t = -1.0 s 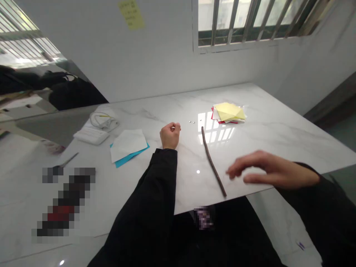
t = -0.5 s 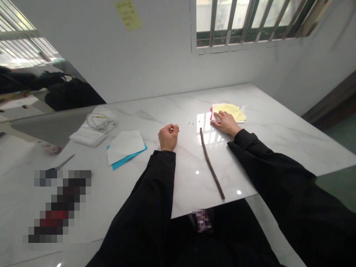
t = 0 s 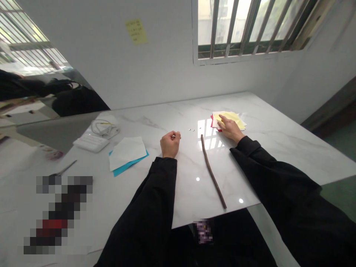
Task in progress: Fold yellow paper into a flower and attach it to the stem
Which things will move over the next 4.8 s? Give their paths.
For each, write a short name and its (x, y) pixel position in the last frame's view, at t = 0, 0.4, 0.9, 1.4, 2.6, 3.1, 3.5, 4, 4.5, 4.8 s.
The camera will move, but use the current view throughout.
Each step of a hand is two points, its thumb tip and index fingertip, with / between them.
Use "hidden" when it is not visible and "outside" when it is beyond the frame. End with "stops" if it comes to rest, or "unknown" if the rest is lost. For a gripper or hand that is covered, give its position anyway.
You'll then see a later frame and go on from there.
yellow paper sheet: (229, 119) (227, 117) (224, 101) (214, 114) (175, 121) (172, 122) (172, 122) (181, 124) (193, 127) (197, 131)
cream white paper sheets: hidden hidden (216, 121) (216, 121) hidden (215, 121) (214, 120) (222, 118) (225, 117) (225, 117)
left hand: (179, 132)/(180, 140) (179, 132)/(180, 140) (183, 131)/(182, 135) (193, 132)/(188, 124) (174, 125)/(171, 130) (169, 127)/(167, 130) (169, 127)/(167, 130) (177, 131)/(175, 128) (185, 136)/(180, 124) (176, 125)/(186, 126)
right hand: (220, 123)/(219, 116) (219, 127)/(220, 124) (235, 104)/(233, 105) (238, 105)/(233, 107) unknown

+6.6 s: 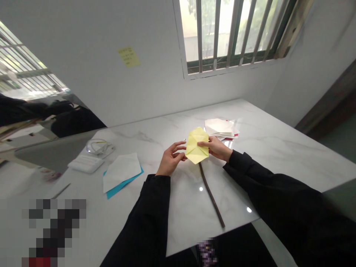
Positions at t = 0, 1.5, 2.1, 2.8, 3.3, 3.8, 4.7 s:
yellow paper sheet: (197, 145) (192, 143) (190, 152) (191, 154) (191, 151) stops
left hand: (188, 153)/(186, 143) (190, 149)/(187, 150) (184, 148)/(180, 145) (183, 149)/(183, 147) (182, 148)/(178, 148) (181, 147)/(179, 144) (181, 149)/(177, 148)
right hand: (197, 144)/(196, 141) (193, 153)/(191, 147) (192, 158)/(190, 158) (192, 156)/(190, 155) (193, 155)/(190, 154) stops

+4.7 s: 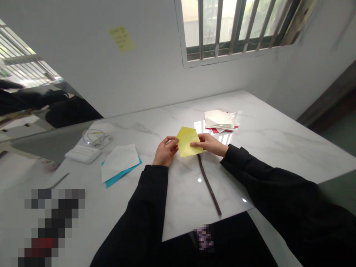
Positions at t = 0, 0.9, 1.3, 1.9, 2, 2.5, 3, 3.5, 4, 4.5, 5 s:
yellow paper sheet: (189, 142) (194, 150) (188, 135) (191, 137) (192, 138) (192, 142) (190, 144) (192, 139) (194, 135) (195, 133) (192, 135)
left hand: (179, 140)/(175, 139) (183, 146)/(185, 139) (180, 139)/(176, 141) (185, 142)/(181, 143) (186, 143)/(182, 142) (191, 147)/(189, 136) (190, 142)/(187, 142) (187, 142)/(181, 131) (185, 142)/(184, 142) (189, 141)/(189, 145) (197, 145)/(194, 148)
right hand: (190, 147)/(188, 143) (193, 147)/(190, 138) (194, 134)/(194, 129) (195, 133)/(191, 133) (195, 133)/(192, 135) (193, 138)/(192, 134) (189, 143)/(188, 134) (192, 140)/(192, 135) (195, 135)/(195, 130) stops

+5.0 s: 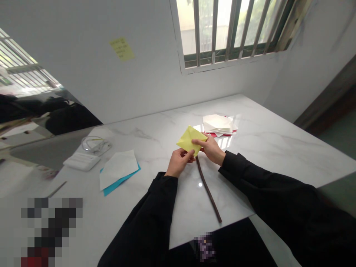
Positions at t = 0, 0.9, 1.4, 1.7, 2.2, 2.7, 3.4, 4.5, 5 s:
yellow paper sheet: (191, 140) (193, 137) (193, 138) (193, 139) (191, 142) (190, 143) (188, 146) (190, 147) (187, 148)
left hand: (196, 150)/(194, 153) (199, 151)/(197, 157) (199, 152)/(195, 157) (193, 147)/(194, 149) (190, 146)/(189, 149) (190, 146)/(189, 148) (188, 146)/(187, 146) (190, 147)/(189, 145) (189, 148)/(187, 147)
right hand: (192, 142)/(194, 137) (195, 138)/(199, 135) (195, 140)/(197, 136) (195, 140)/(197, 135) (193, 144)/(193, 139) (192, 141)/(192, 142) stops

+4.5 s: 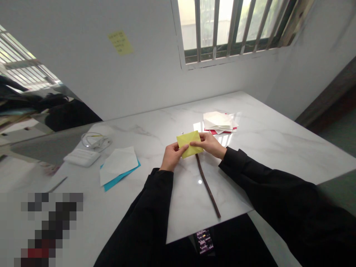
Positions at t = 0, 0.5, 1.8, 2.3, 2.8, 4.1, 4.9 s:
yellow paper sheet: (190, 144) (187, 145) (166, 139) (177, 142) (180, 143) (184, 144) (186, 143)
tiny metal pin: hidden hidden (188, 134) (199, 135) (193, 137) (188, 144) hidden
left hand: (189, 144)/(189, 142) (188, 145)/(186, 144) (167, 138)/(166, 140) (177, 142)/(177, 141) (181, 144)/(181, 143) (184, 144)/(185, 144) (188, 145)/(186, 144)
right hand: (190, 144)/(189, 141) (189, 141)/(189, 139) (188, 135)/(188, 135) (197, 134)/(199, 135) (193, 137)/(193, 138) (188, 146)/(188, 146) (187, 145)/(188, 145)

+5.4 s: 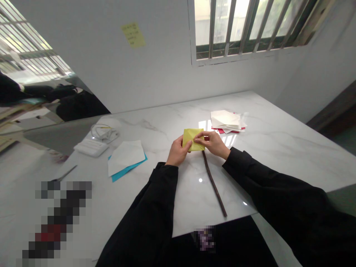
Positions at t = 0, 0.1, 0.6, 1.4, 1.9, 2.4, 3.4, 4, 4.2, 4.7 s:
yellow paper sheet: (194, 139) (193, 139) (194, 139) (195, 139) (194, 139) (195, 140) (195, 139) (197, 136) (204, 127) (212, 120)
left hand: (195, 141)/(193, 140) (195, 141)/(193, 141) (196, 141)/(194, 140) (196, 140)/(196, 138) (197, 140)/(194, 139) (197, 141)/(194, 139) (196, 140)/(194, 138) (189, 134)/(191, 136) (193, 140)/(195, 138) (202, 144)/(201, 135)
right hand: (194, 141)/(195, 141) (194, 140)/(195, 141) (195, 139)/(196, 140) (195, 138)/(198, 123) (194, 139)/(196, 127) (194, 140)/(197, 131) (195, 140)/(198, 131) (196, 138)/(195, 136) (205, 128)/(204, 128) (213, 121)/(211, 122)

